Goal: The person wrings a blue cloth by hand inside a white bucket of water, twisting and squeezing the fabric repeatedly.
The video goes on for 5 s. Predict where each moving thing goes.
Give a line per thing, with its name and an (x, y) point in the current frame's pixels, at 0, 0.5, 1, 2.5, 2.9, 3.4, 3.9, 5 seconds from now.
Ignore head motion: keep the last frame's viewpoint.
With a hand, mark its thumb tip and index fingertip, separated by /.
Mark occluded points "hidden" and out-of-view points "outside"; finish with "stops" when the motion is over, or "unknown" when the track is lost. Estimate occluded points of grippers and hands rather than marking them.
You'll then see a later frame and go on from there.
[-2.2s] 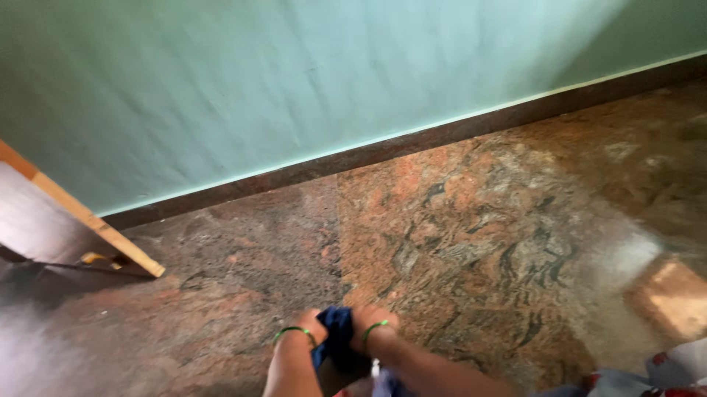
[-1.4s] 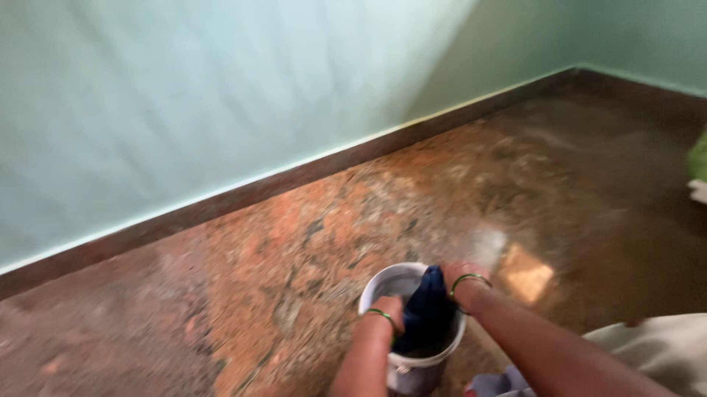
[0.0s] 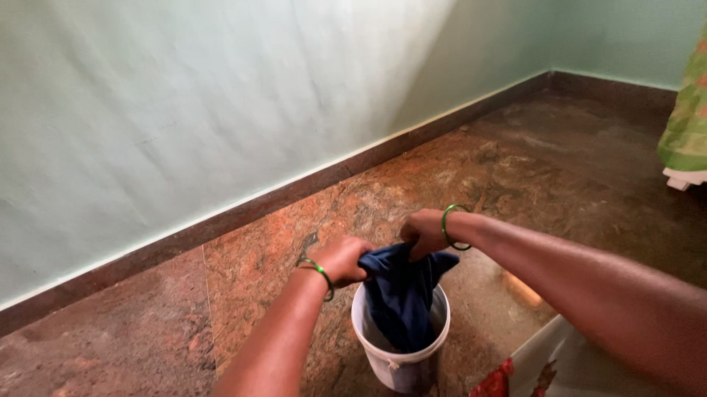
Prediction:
dark blue cloth: (401, 292) (403, 273) (405, 292) (400, 332) (419, 280) (413, 256) (397, 312) (392, 313)
left hand: (368, 278)/(375, 256) (381, 214)/(384, 211) (364, 258)/(365, 235) (422, 256)/(391, 237) (411, 196)/(413, 211) (401, 271)/(397, 269) (395, 283)/(387, 274) (374, 253)/(367, 268)
right hand: (412, 261)/(418, 246) (402, 234)/(391, 233) (456, 276)/(443, 264) (412, 327)/(397, 329) (433, 248)/(410, 246) (420, 229)/(404, 216) (398, 311)/(383, 276) (397, 310)/(383, 298)

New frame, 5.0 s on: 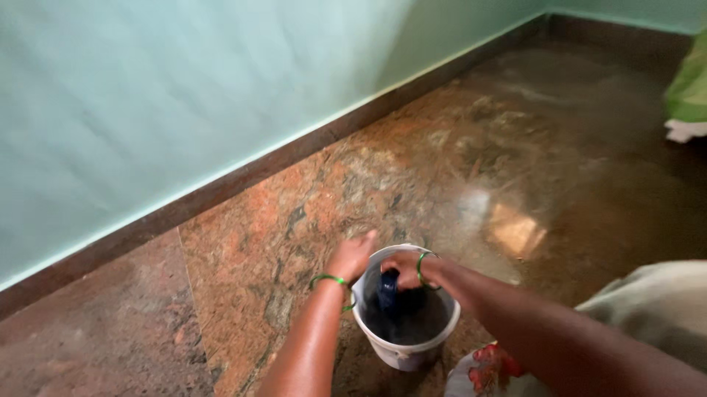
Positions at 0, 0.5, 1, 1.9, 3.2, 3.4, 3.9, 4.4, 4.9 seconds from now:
dark blue cloth: (392, 293) (397, 255) (393, 285) (407, 259) (385, 266) (378, 261) (400, 267) (411, 286) (402, 275)
left hand: (372, 232)/(364, 247) (362, 240)/(409, 271) (382, 253)/(396, 256) (382, 246)/(397, 246) (364, 248)/(384, 257) (380, 243)/(360, 248) (412, 277)/(409, 263) (414, 283)/(401, 262) (414, 273)/(419, 272)
right hand: (398, 290)/(382, 277) (407, 235)/(383, 224) (407, 289)/(388, 274) (414, 230)/(389, 242) (370, 242)/(378, 233) (382, 237)/(381, 237) (389, 251)/(387, 259) (398, 263)/(395, 263) (371, 238)/(375, 243)

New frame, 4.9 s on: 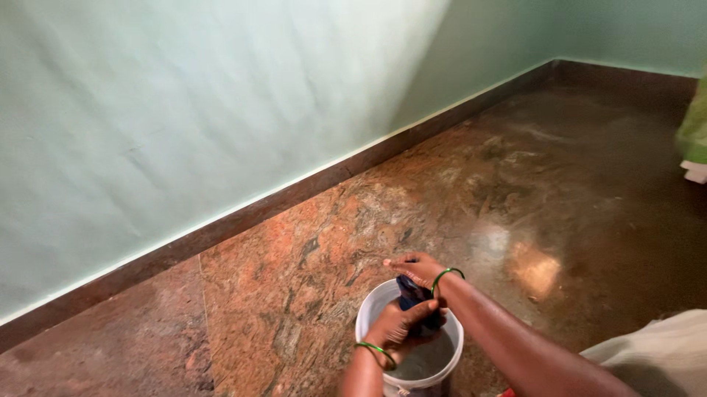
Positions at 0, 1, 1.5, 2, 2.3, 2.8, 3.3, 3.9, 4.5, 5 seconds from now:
dark blue cloth: (418, 301) (421, 293) (424, 304) (420, 308) (406, 296) (377, 276) (419, 282) (409, 273) (413, 287) (421, 298)
left hand: (430, 300)/(435, 299) (438, 287)/(433, 286) (434, 303)/(403, 304) (440, 315)/(402, 305) (410, 293)/(378, 294) (370, 258)/(385, 258) (418, 269)/(436, 274) (428, 294)/(396, 292) (420, 278)/(423, 285) (426, 280)/(438, 290)
right hand: (387, 264)/(392, 269) (396, 268)/(393, 273) (403, 280)/(403, 289) (401, 292)/(404, 294) (396, 282)/(404, 280) (397, 246)/(393, 247) (420, 238)/(404, 239) (399, 273)/(404, 264) (415, 254)/(405, 249) (399, 264)/(390, 255)

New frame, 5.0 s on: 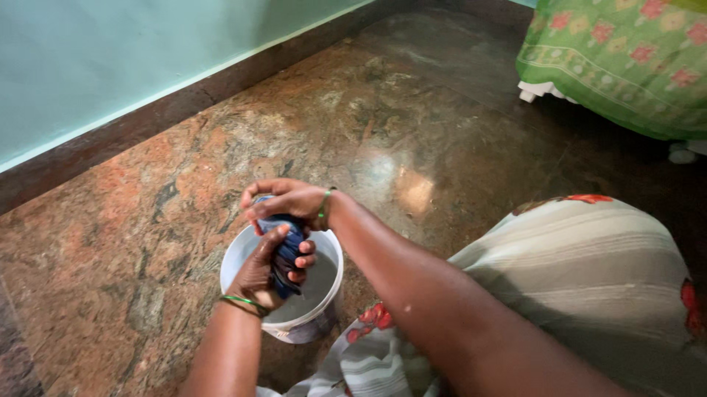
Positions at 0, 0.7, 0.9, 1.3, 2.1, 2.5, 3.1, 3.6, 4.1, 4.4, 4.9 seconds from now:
dark blue cloth: (283, 248) (276, 215) (279, 231) (263, 206) (274, 228) (273, 234) (272, 234) (289, 242) (268, 210) (260, 223) (268, 210)
left hand: (286, 228)/(302, 236) (281, 228)/(270, 226) (266, 233)/(255, 223) (262, 194)/(284, 202) (298, 222)/(292, 227) (300, 231)/(271, 230) (287, 236)/(262, 233) (302, 243)/(270, 233) (288, 217)/(290, 220) (247, 207)/(295, 215) (301, 216)/(299, 224)
right hand: (253, 214)/(245, 205) (260, 213)/(264, 210) (259, 209)/(268, 206) (282, 156)/(263, 155) (241, 192)/(226, 180) (261, 204)/(245, 199) (260, 206)/(248, 203) (268, 208)/(262, 207) (263, 148)/(256, 157) (265, 155)/(198, 163) (237, 205)/(231, 198)

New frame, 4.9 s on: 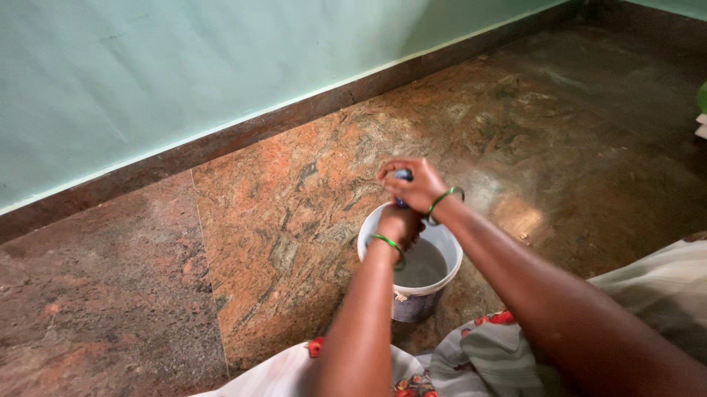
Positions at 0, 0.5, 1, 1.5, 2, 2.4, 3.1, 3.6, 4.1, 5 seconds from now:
dark blue cloth: (403, 196) (421, 201) (414, 221) (424, 215) (414, 218) (407, 220) (394, 158) (427, 186) (416, 194) (430, 205)
left hand: (428, 208)/(423, 215) (416, 219)/(402, 219) (412, 224)/(401, 226) (426, 239)/(403, 210) (413, 233)/(400, 225) (399, 209)/(382, 188) (363, 144)/(344, 108) (364, 213)/(359, 216) (374, 199)/(439, 223) (392, 182)/(440, 184)
right hand: (384, 186)/(379, 180) (409, 193)/(409, 199) (416, 203)/(414, 206) (415, 193)/(422, 193) (420, 213)/(408, 191) (427, 216)/(417, 189) (400, 218)/(394, 192) (431, 157)/(435, 139) (429, 186)/(412, 164) (435, 170)/(421, 159)

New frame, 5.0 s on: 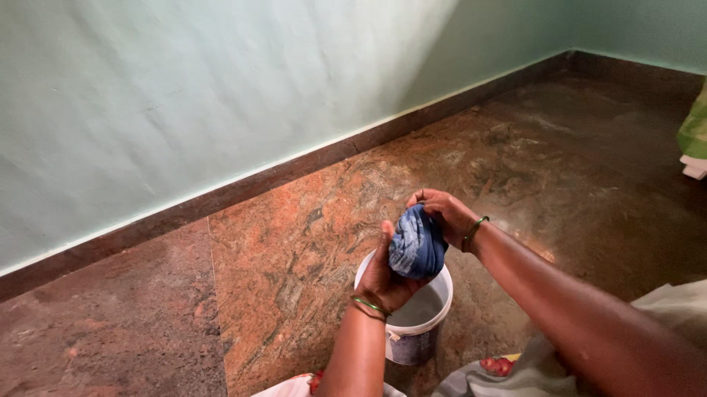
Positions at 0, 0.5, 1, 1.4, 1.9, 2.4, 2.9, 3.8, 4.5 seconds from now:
dark blue cloth: (416, 244) (425, 255) (421, 259) (406, 240) (429, 224) (413, 256) (401, 261) (400, 255) (373, 245)
left hand: (380, 225)/(424, 225) (405, 240)/(429, 236) (441, 274)/(404, 259) (413, 241)/(424, 242) (418, 220)/(450, 222) (439, 262)/(431, 268) (424, 277)/(422, 269) (420, 270)/(386, 244) (369, 220)/(380, 221)
right hand: (422, 212)/(409, 203) (415, 215)/(401, 215) (402, 240)/(404, 236) (412, 192)/(398, 194) (415, 182)/(406, 188) (390, 233)/(384, 221) (392, 253)/(380, 239) (384, 247)/(387, 244) (407, 205)/(400, 209)

